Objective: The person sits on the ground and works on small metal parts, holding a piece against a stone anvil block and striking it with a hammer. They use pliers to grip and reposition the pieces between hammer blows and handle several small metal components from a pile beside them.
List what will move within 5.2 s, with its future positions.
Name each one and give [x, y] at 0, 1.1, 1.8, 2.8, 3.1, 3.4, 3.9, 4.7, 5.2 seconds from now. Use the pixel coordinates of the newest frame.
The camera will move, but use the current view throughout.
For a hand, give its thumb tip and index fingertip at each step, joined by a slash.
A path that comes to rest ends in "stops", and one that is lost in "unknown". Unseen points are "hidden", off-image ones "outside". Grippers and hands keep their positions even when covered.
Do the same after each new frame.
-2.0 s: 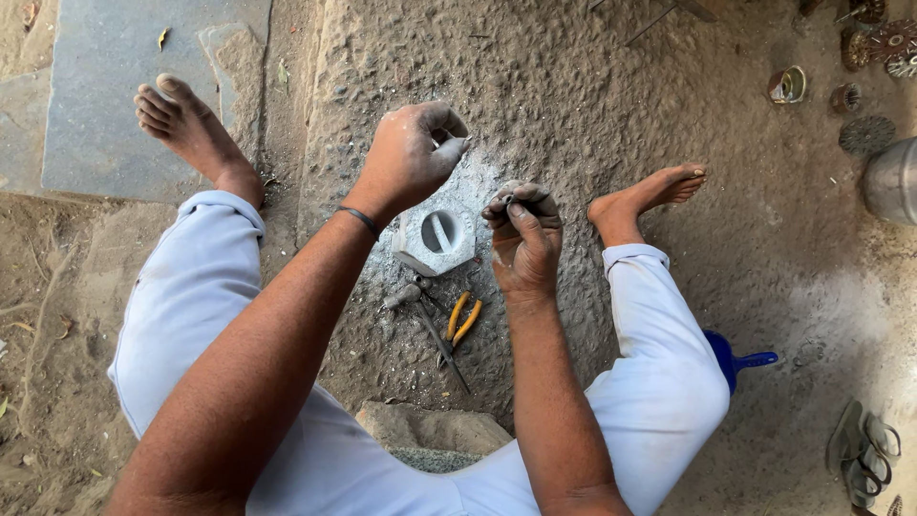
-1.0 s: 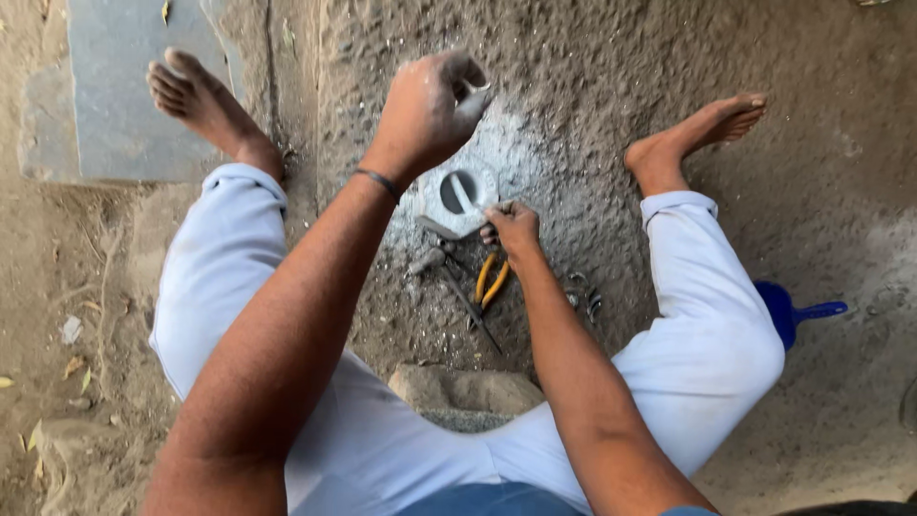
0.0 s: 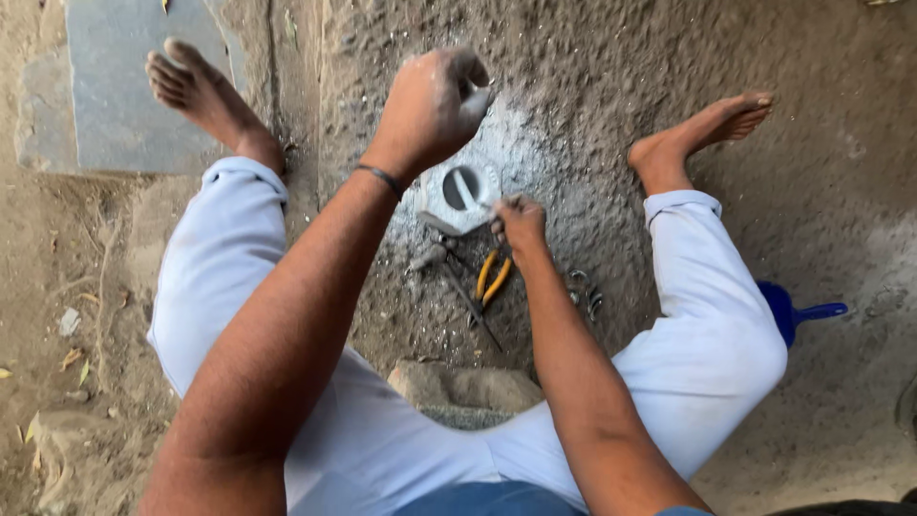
thin pointed metal tool: [458, 259] [458, 259] [458, 259] [458, 259] [458, 259] [458, 259] [461, 256] [578, 158] [576, 118]
small metal sleeve: hidden hidden [522, 129] [531, 81] [560, 105] [591, 131] [526, 36] [515, 23] [518, 38]
left hand: [479, 86]/[477, 86] [484, 117]/[473, 116] [517, 142]/[522, 128] [528, 85]/[522, 88] [572, 144]/[573, 126] [581, 128]/[581, 124] [516, 32]/[528, 35] [504, 19]/[523, 19] [509, 36]/[524, 36]
right hand: [498, 204]/[498, 202] [493, 182]/[500, 180] [537, 160]/[556, 139] [639, 154]/[626, 142] [620, 136]/[596, 146] [600, 145]/[587, 144] [465, 270]/[472, 256] [575, 177]/[571, 165] [584, 137]/[587, 114]

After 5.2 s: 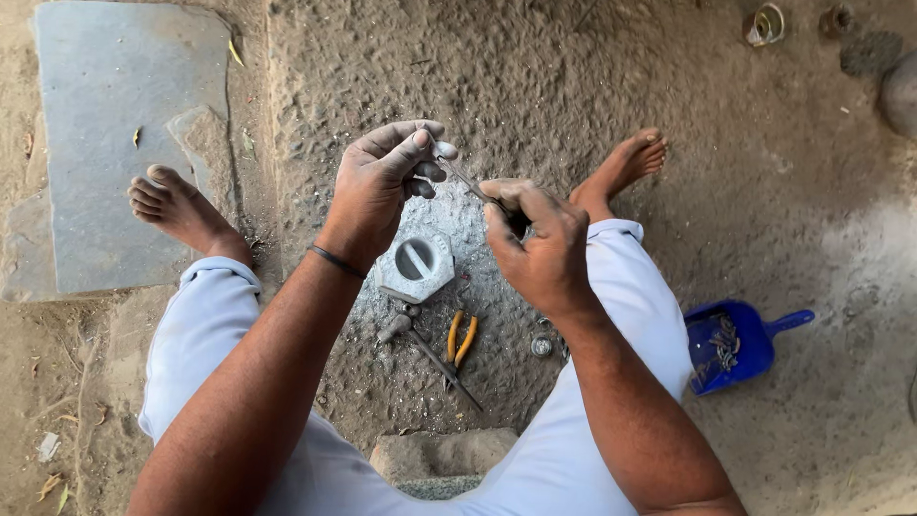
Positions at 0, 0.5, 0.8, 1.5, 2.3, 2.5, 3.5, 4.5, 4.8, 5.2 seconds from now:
thin pointed metal tool: [481, 195] [488, 190] [483, 200] [526, 195] [513, 190] [508, 197] [509, 205] [492, 252] [503, 237] [502, 248]
small metal sleeve: [427, 135] [450, 136] [456, 136] [462, 163] [472, 193] [469, 197] [470, 219] [469, 251] [474, 237] [476, 246]
left hand: [418, 134]/[434, 131] [449, 138]/[458, 131] [453, 139]/[465, 131] [462, 172]/[472, 156] [472, 200]/[467, 191] [466, 203]/[466, 192] [465, 224]/[469, 219] [472, 257]/[455, 256] [471, 246]/[470, 246] [476, 256]/[474, 259]
right hand: [493, 209]/[491, 190] [483, 199]/[486, 189] [483, 200]/[478, 206] [514, 203]/[525, 190] [490, 174]/[520, 199] [482, 198]/[501, 194] [483, 214]/[488, 210] [479, 248]/[482, 251] [488, 239]/[492, 234] [492, 252]/[494, 243]

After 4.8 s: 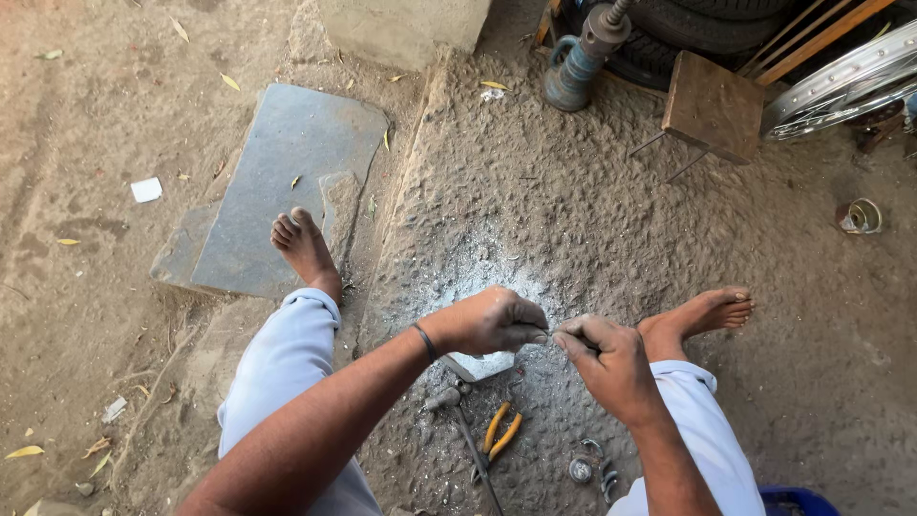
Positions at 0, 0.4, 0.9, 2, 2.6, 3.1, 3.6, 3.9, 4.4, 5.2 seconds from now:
thin pointed metal tool: [576, 338] [572, 348] [584, 336] [584, 331] [582, 333] [580, 339] [573, 327] [610, 319] [568, 332] [537, 314]
small metal sleeve: [546, 333] [545, 341] [543, 333] [555, 332] [559, 334] [552, 341] [536, 328] [530, 319] [521, 300] [514, 290]
left hand: [541, 339]/[539, 340] [543, 350]/[539, 353] [541, 342]/[538, 344] [556, 339]/[552, 337] [569, 348]/[543, 338] [557, 354]/[540, 356] [538, 340]/[523, 337] [532, 332]/[532, 321] [530, 311]/[531, 298] [523, 298]/[522, 291]
right hand: [558, 338]/[562, 334] [558, 351]/[562, 344] [567, 345]/[571, 344] [578, 328]/[578, 332] [590, 313]/[585, 337] [572, 329]/[587, 346] [572, 330]/[580, 328] [626, 326]/[625, 317] [561, 337]/[568, 325] [544, 333]/[549, 321]

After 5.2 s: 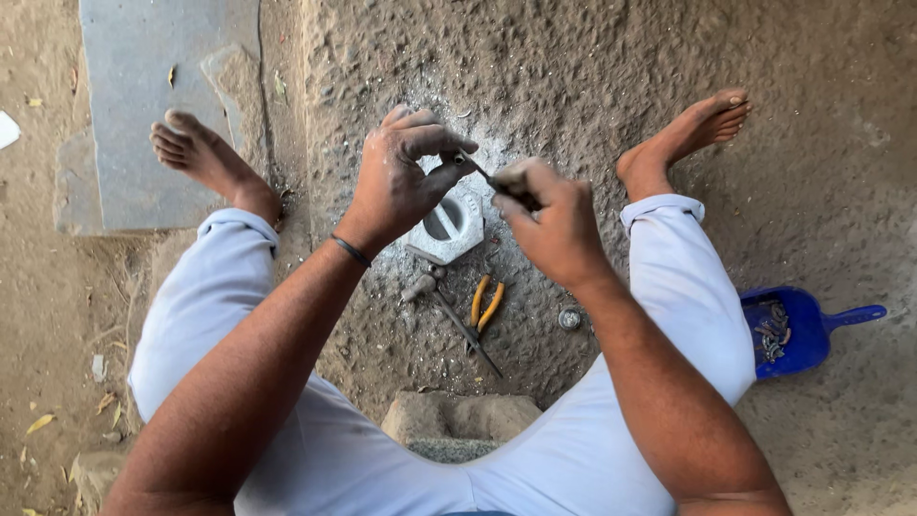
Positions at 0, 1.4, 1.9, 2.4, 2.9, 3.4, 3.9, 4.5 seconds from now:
thin pointed metal tool: [491, 179] [531, 153] [524, 156] [506, 193] [527, 168] [518, 158] [518, 179] [498, 214]
small metal sleeve: [460, 156] hidden [444, 163] [449, 145] [495, 143] [500, 139] [495, 156] hidden
left hand: [472, 164]/[469, 155] [439, 168]/[432, 168] [436, 157]/[445, 150] [434, 135]/[449, 131] [492, 138]/[504, 127] [492, 126]/[504, 123] [494, 140]/[497, 146] [441, 132]/[443, 131]
right hand: [503, 199]/[506, 184] [517, 178]/[525, 176] [515, 179]/[522, 177] [508, 201]/[504, 176] [523, 181]/[525, 158] [519, 171]/[521, 171] [508, 186]/[524, 188] [485, 215]/[492, 213]

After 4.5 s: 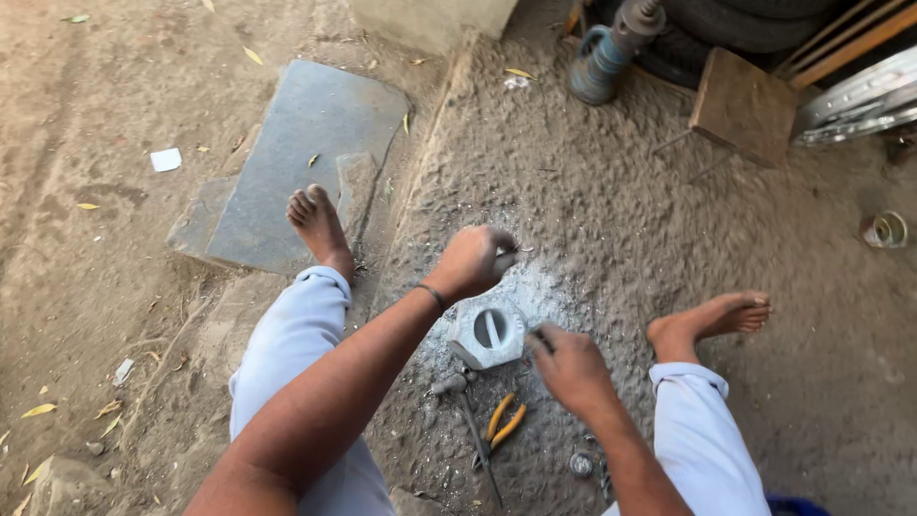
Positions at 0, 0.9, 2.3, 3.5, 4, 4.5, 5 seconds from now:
thin pointed metal tool: [540, 338] [464, 352] [464, 352] hidden hidden hidden hidden
curved metal piece: hidden hidden outside outside [615, 346] [561, 324] [535, 308]
left hand: [510, 258]/[511, 257] [488, 299]/[519, 265] [364, 312]/[374, 306] [472, 329]/[479, 313] [547, 340]/[560, 331] [553, 329]/[569, 318] [530, 308]/[531, 310]
right hand: [531, 336]/[535, 336] [493, 313]/[507, 290] [624, 510]/[624, 513] outside [602, 353]/[612, 345] [559, 351]/[579, 352] [548, 367]/[559, 365]

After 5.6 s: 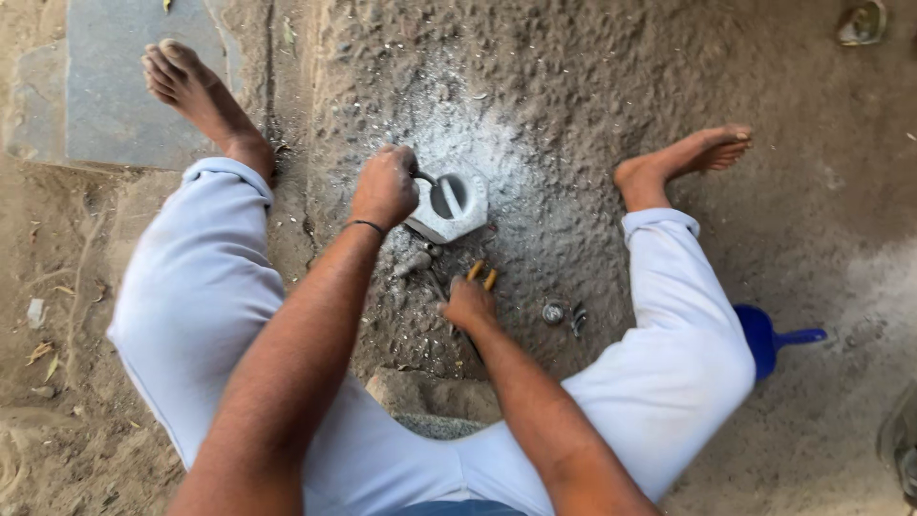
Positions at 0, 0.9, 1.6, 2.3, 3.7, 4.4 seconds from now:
small metal-handled hammer: [441, 290] [514, 213] [484, 207] [496, 201] [628, 138] [603, 165]
curved metal piece: [424, 178] [452, 168] stops
left hand: [406, 176]/[412, 170] [439, 168]/[437, 163] [444, 169]/[439, 164] [449, 169]/[444, 164] stops
right hand: [438, 305]/[455, 289] [508, 251]/[503, 261] [487, 223]/[482, 251] [489, 219]/[490, 228] [574, 184]/[559, 211] [547, 200]/[531, 221]

